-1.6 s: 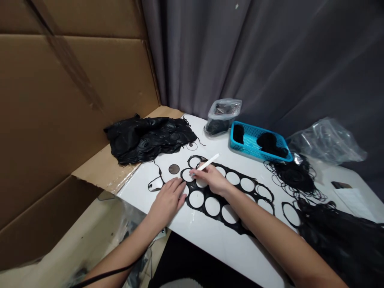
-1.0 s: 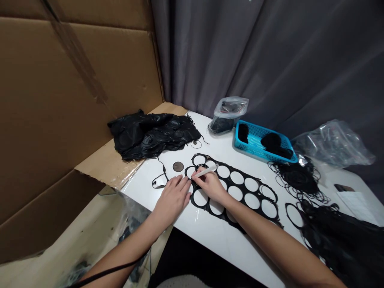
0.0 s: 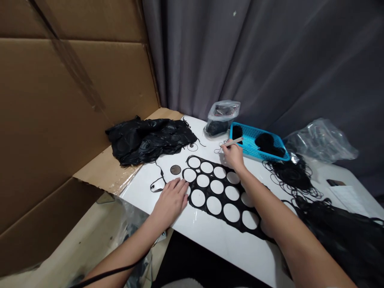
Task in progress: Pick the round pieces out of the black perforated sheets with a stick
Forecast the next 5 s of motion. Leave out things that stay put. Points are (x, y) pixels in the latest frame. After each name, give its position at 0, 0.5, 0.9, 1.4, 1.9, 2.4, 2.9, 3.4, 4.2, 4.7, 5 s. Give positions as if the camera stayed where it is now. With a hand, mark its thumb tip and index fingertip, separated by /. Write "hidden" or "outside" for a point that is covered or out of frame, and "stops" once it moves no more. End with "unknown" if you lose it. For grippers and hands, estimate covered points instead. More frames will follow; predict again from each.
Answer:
white stick: (233, 142) (217, 174) (215, 180) (254, 155) (236, 177) (230, 186) (265, 160) (246, 171) (250, 167) (261, 176) (250, 186)
bunch of thin black rings: (223, 148) (205, 176) (204, 178) (234, 158) (217, 182) (216, 183) (247, 162) (238, 173) (237, 173) (243, 182) (236, 185)
left hand: (187, 193)/(190, 184) (199, 199)/(202, 188) (198, 198)/(202, 188) (200, 195)/(203, 189) (214, 203)/(217, 193) (213, 203)/(217, 192) (212, 202)/(217, 194) (216, 184)/(217, 188) (217, 192)/(221, 173) (226, 205)/(233, 194) (222, 208)/(230, 196)
right hand: (220, 146)/(222, 149) (203, 181)/(210, 185) (203, 185)/(207, 190) (235, 155)/(240, 160) (219, 181)/(223, 185) (218, 188)/(222, 193) (249, 160)/(251, 164) (245, 167)/(249, 169) (242, 171)/(241, 172) (244, 178)/(249, 182) (234, 188)/(239, 194)

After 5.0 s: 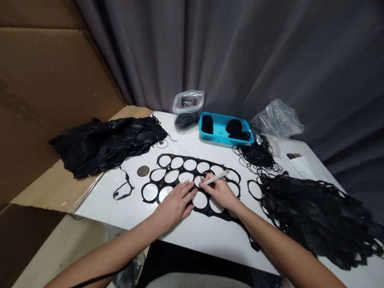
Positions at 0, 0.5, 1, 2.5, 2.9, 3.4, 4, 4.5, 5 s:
white stick: (215, 178) (206, 198) (255, 159) (227, 197) (234, 189) (253, 165) (274, 186) (284, 200) (254, 205)
bunch of thin black rings: (203, 179) (200, 181) (233, 167) (217, 183) (217, 183) (241, 164) (251, 181) (259, 193) (233, 197)
left hand: (192, 204)/(199, 191) (192, 205)/(199, 191) (206, 201)/(211, 190) (214, 211)/(217, 195) (214, 211)/(217, 195) (212, 210)/(217, 196) (227, 217)/(236, 203) (229, 252)/(240, 235) (215, 235)/(221, 223)
right hand: (201, 183)/(206, 187) (205, 184)/(203, 187) (233, 162)/(238, 165) (218, 191)/(219, 198) (218, 189)/(221, 195) (246, 163)/(246, 169) (259, 178)/(260, 177) (266, 194)/(272, 197) (232, 204)/(235, 209)

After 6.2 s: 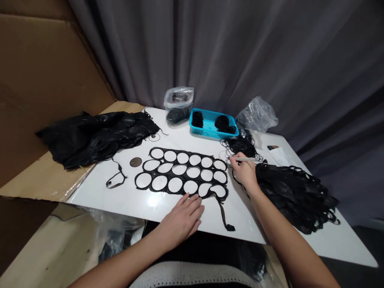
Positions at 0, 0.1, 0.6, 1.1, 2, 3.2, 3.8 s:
white stick: (242, 159) (241, 158) (212, 169) (205, 187) (222, 158) (184, 196) (191, 178)
bunch of thin black rings: (226, 158) (222, 164) (197, 174) (193, 186) (211, 155) (175, 189) (177, 183)
left hand: (200, 220)/(205, 209) (199, 222)/(206, 212) (188, 212)/(190, 199) (187, 213)/(190, 200) (186, 212)/(190, 201) (172, 211)/(175, 198) (170, 212)/(174, 200)
right hand: (229, 157)/(232, 162) (223, 159)/(227, 163) (196, 174)/(204, 177) (191, 192)/(197, 196) (212, 159)/(213, 165) (175, 199)/(178, 205) (176, 188)/(182, 190)

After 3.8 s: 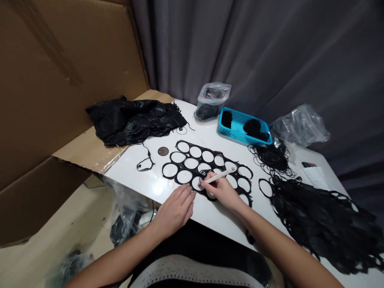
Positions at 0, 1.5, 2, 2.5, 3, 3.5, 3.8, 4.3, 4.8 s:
white stick: (219, 176) (215, 197) (223, 184) (219, 190) (232, 173) (201, 178) (199, 180) (194, 195) (225, 148)
bunch of thin black rings: (203, 177) (205, 178) (207, 180) (206, 182) (213, 172) (186, 176) (185, 177) (185, 177) (208, 155)
left hand: (193, 203)/(197, 193) (191, 204)/(198, 193) (194, 204)/(200, 194) (195, 205)/(201, 194) (184, 199)/(188, 191) (179, 199)/(183, 188) stops
right hand: (202, 182)/(208, 185) (211, 183)/(207, 186) (207, 185)/(213, 190) (204, 190)/(207, 194) (214, 168)/(218, 169) (186, 182)/(192, 185) (185, 183)/(191, 187) (185, 189)/(185, 195) (213, 145)/(218, 152)

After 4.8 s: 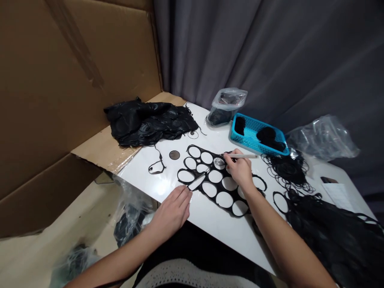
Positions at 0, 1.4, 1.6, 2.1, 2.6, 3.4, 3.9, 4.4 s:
white stick: (240, 156) (196, 185) (193, 199) (261, 152) (359, 173) (372, 127) (322, 132) (252, 164)
black sheet with open round holes: (221, 181) (221, 181) (221, 181) (216, 181) (219, 178) (219, 178) (219, 178) (214, 176)
bunch of thin black rings: (221, 162) (191, 173) (187, 171) (235, 162) (306, 183) (320, 122) (308, 117) (282, 114)
left hand: (188, 204)/(195, 193) (179, 197)/(185, 187) (178, 197)/(184, 187) (198, 186)/(200, 176) (304, 183)/(309, 154) (297, 128)/(298, 129) (283, 98)/(302, 100) (278, 115)/(264, 123)
right hand: (228, 152)/(232, 159) (185, 186)/(187, 191) (188, 184)/(184, 188) (240, 160)/(247, 163) (332, 191)/(325, 185) (343, 125)/(340, 133) (309, 125)/(306, 126) (240, 168)/(240, 165)

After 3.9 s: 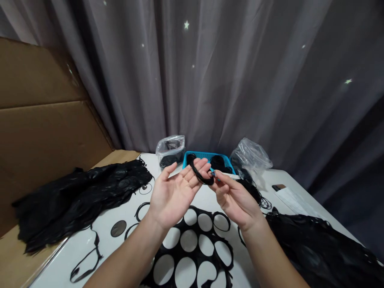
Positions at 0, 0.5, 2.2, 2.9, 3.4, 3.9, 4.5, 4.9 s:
white stick: (227, 175) (205, 215) outside hidden hidden hidden (172, 256) (186, 260)
black sheet with open round holes: (182, 246) (175, 245) (316, 247) hidden hidden hidden hidden hidden
bunch of thin black rings: (202, 174) (189, 172) (224, 156) (220, 168) stops
black sheet with filled circles: hidden hidden hidden (103, 190) (105, 189) (92, 192) (121, 236) (124, 246)
crumpled black sheet: hidden hidden hidden hidden hidden hidden (91, 217) (120, 216)
left hand: (181, 163)/(198, 158) (193, 169)/(189, 176) (227, 150)/(224, 147) (117, 196)/(116, 188) (113, 184)/(111, 179) (137, 184)/(134, 185) (138, 259)/(142, 243) (92, 267)/(110, 238)
right hand: (217, 172)/(217, 172) (193, 226)/(195, 220) (355, 224)/(354, 231) unknown

